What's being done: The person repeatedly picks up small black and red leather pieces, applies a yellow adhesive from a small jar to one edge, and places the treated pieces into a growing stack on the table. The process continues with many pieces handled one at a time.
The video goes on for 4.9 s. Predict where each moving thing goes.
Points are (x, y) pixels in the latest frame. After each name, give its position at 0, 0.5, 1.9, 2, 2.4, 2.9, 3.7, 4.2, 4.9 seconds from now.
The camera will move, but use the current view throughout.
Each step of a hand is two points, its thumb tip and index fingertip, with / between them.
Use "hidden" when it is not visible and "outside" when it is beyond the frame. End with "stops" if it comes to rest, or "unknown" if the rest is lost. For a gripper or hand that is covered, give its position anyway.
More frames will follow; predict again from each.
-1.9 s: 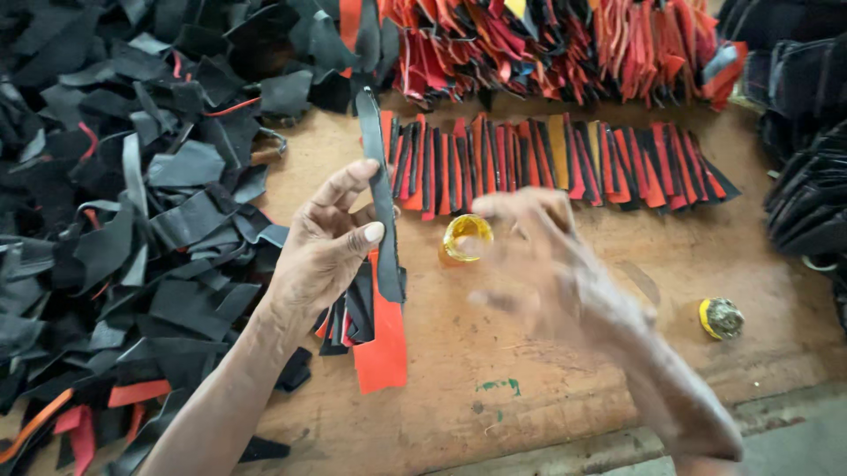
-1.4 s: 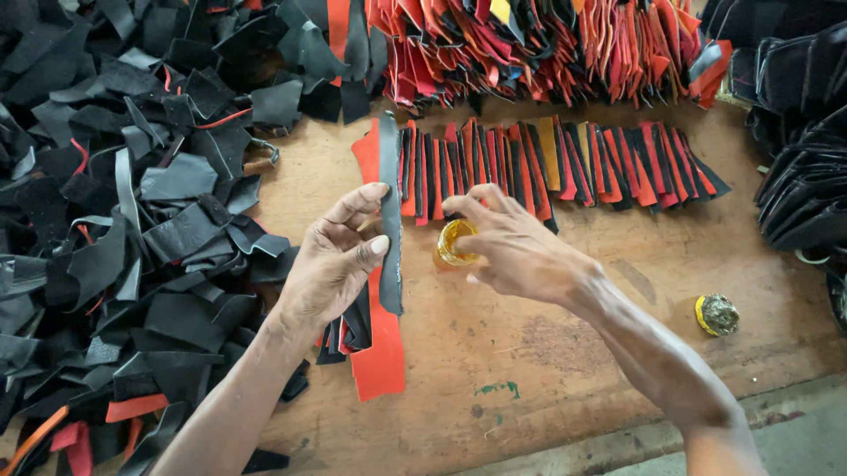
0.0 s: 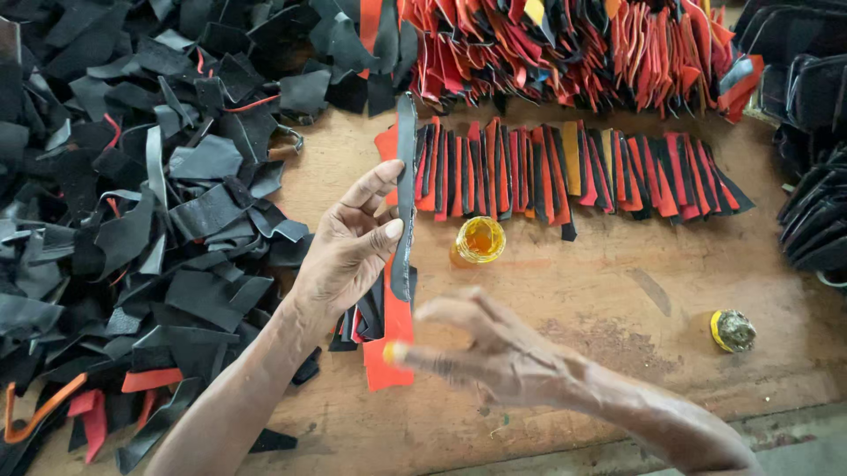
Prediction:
long black leather strip: (404, 197) (482, 230) (373, 213) (381, 182) (382, 141) (394, 160) stops
wide red leather piece: (392, 328) (392, 328) (392, 328) (392, 328) (392, 328) (392, 328) (394, 325) (406, 274) (402, 263)
left hand: (395, 231)/(396, 167) (411, 261)/(425, 192) (354, 190)/(342, 145) (346, 181)/(352, 166) (366, 161)/(371, 140) (383, 171)/(385, 146) (385, 299)/(391, 253) (396, 258)/(398, 221) (393, 243)/(401, 198)
right hand: (450, 356)/(398, 354) (464, 249)/(430, 230) (478, 309)/(473, 273) (477, 309)/(470, 274) (479, 306)/(470, 274) (481, 307)/(473, 270) (483, 285)/(474, 244) (503, 294)/(484, 248) (447, 282)/(481, 185)

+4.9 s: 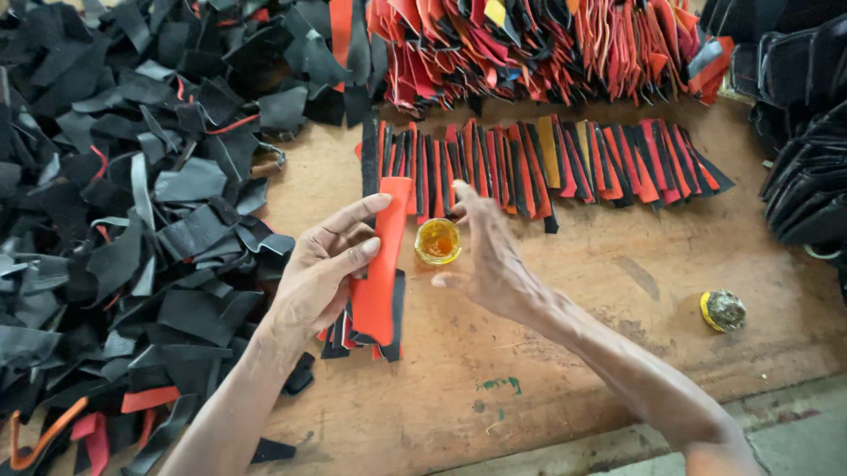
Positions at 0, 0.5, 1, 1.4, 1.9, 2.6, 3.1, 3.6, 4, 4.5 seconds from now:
wide red leather piece: (383, 263) (386, 276) (373, 249) (368, 243) (367, 253) (383, 268) (368, 239) (331, 155) (360, 158) (352, 167)
left hand: (378, 245)/(384, 200) (380, 260)/(395, 207) (370, 254)/(373, 184) (369, 245)/(365, 176) (368, 251)/(369, 182) (383, 270)/(390, 201) (366, 242)/(360, 173) (323, 166)/(330, 156) (346, 172)/(358, 165) (359, 224)/(372, 221)
right hand: (436, 282)/(463, 184) (435, 302)/(429, 191) (422, 332)/(394, 262) (415, 327)/(392, 267) (444, 270)/(406, 240) (437, 269)/(392, 259) (422, 325)/(385, 307) (468, 277)/(453, 251) (472, 275)/(458, 248) (470, 282)/(459, 225)

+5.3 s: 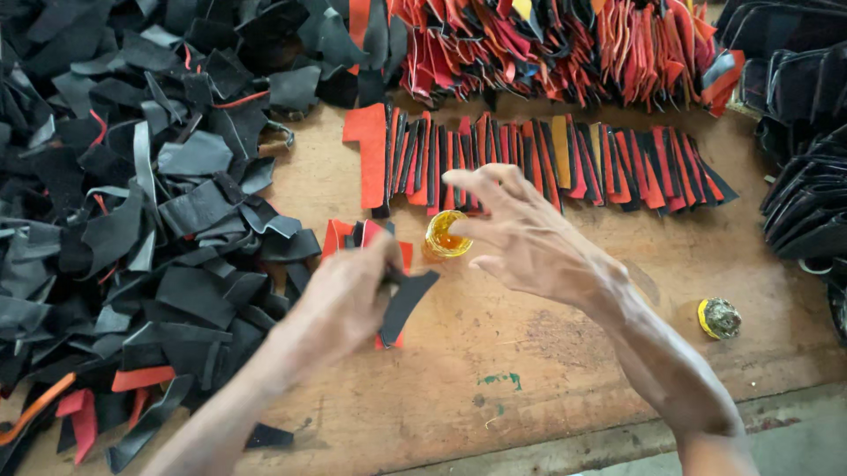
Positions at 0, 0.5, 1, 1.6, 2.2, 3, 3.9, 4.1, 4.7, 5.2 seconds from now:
notched black leather piece: (401, 299) (411, 256) (423, 265) (390, 259) (427, 270) (366, 148) (383, 152) stops
tapered red leather piece: (396, 338) (396, 338) (396, 338) (396, 338) (396, 338) (396, 338) (403, 293) (404, 291) (412, 262) (410, 274)
left hand: (395, 288)/(390, 267) (388, 258)/(389, 227) (393, 264)/(399, 226) (381, 242)/(380, 204) (397, 269)/(400, 225) (349, 167)/(346, 151) (399, 275)/(399, 238) (397, 260)/(401, 233) (393, 238)/(385, 208) (386, 247)/(388, 210)
right hand: (475, 269)/(455, 237) (493, 297)/(517, 209) (442, 320)/(432, 224) (433, 328)/(395, 301) (444, 247)/(425, 211) (483, 282)/(488, 242) (473, 274)/(458, 239) (467, 272)/(452, 242) (535, 266)/(580, 211) (450, 323)/(446, 212)

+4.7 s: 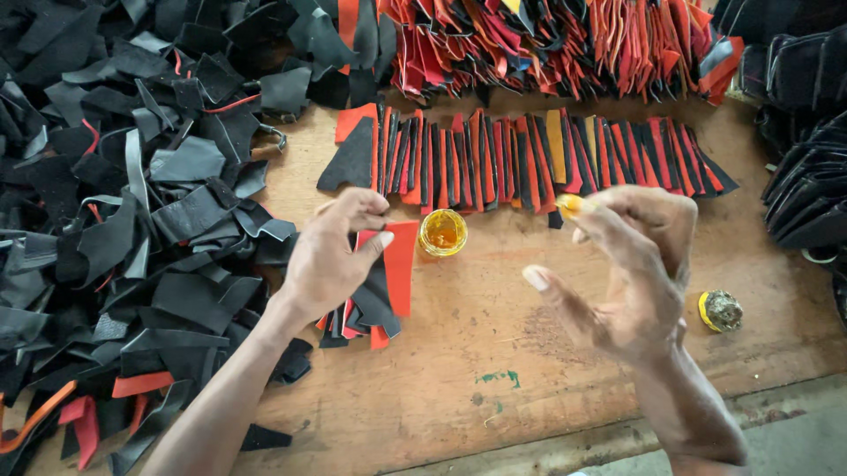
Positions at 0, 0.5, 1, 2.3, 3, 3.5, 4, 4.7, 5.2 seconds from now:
tapered red leather piece: (398, 264) (391, 276) (393, 274) (401, 283) (335, 153) (359, 151) (357, 153) (345, 145) (356, 161)
left hand: (386, 240)/(377, 210) (377, 250)/(379, 213) (383, 260)/(391, 203) (393, 284)/(397, 205) (315, 172)/(331, 162) (330, 177)/(345, 173) (338, 171)/(350, 166) (343, 142)/(343, 126) (349, 163)/(359, 148)
right hand: (525, 266)/(566, 211) (442, 325)/(436, 214) (426, 323)/(410, 222) (431, 248)/(413, 216) (485, 280)/(499, 227) (481, 277)/(497, 220) (477, 276)/(490, 217) stops

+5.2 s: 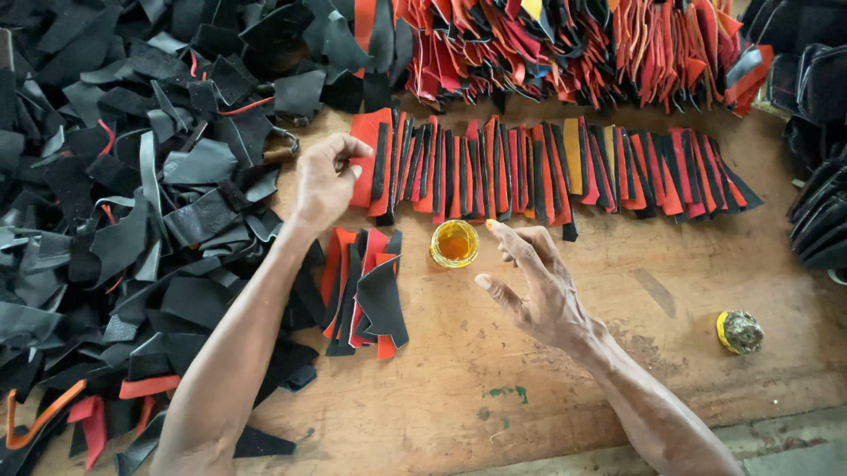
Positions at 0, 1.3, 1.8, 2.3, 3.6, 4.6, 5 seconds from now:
jagged black leather piece: (383, 301) (383, 284) (386, 250) (413, 283) (395, 250) (336, 189) (318, 163)
left hand: (357, 167)/(367, 153) (365, 250)/(375, 246) (381, 238)/(386, 208) (399, 266)/(409, 224) (388, 259)/(395, 192) (315, 204)/(327, 193) (303, 158)/(313, 140)
right hand: (480, 283)/(493, 221) (459, 283)/(444, 253) (493, 297)/(476, 250) (444, 313)/(441, 206) (444, 275)/(410, 255) (492, 270)/(514, 201) (496, 292)/(507, 240)

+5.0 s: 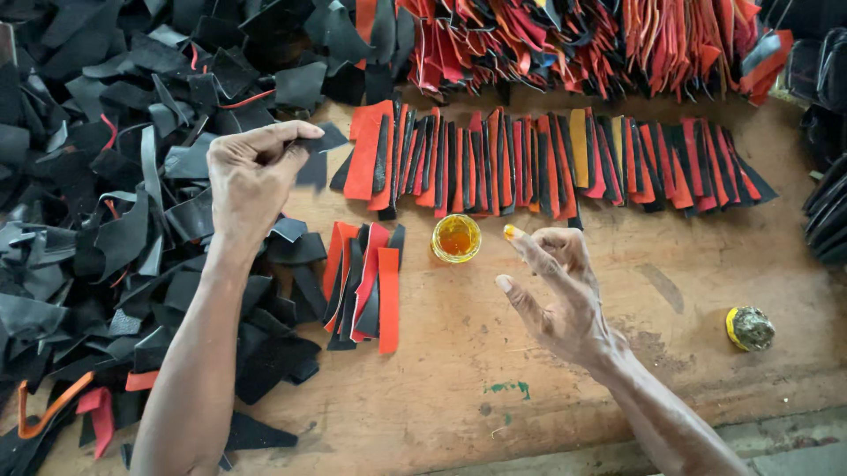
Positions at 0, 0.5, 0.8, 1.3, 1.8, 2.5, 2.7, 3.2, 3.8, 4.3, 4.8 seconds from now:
jagged black leather piece: (318, 152) (337, 130) (350, 141) (357, 159) (349, 161) stops
narrow red leather strip: (389, 301) (389, 301) (389, 301) (389, 301) (389, 301) (390, 278) (380, 281) (409, 328) (362, 295) (362, 298) (381, 322)
left hand: (305, 148)/(314, 128) (340, 153)/(338, 123) (346, 153)/(348, 132) (362, 163)/(358, 139) (371, 209)/(372, 200) (390, 249)/(384, 230) (390, 253)/(390, 215) (399, 270)/(410, 225) (382, 254)/(383, 180) (382, 246)/(385, 178) (393, 260)/(395, 203)
right hand: (501, 285)/(512, 232) (502, 287)/(517, 233) (499, 289)/(513, 234) (495, 292)/(506, 236) (504, 292)/(492, 229) (488, 284)/(471, 243) (504, 286)/(531, 210) (450, 332)/(442, 221) (432, 358)/(407, 315) (435, 318)/(392, 310) (461, 259)/(424, 233)

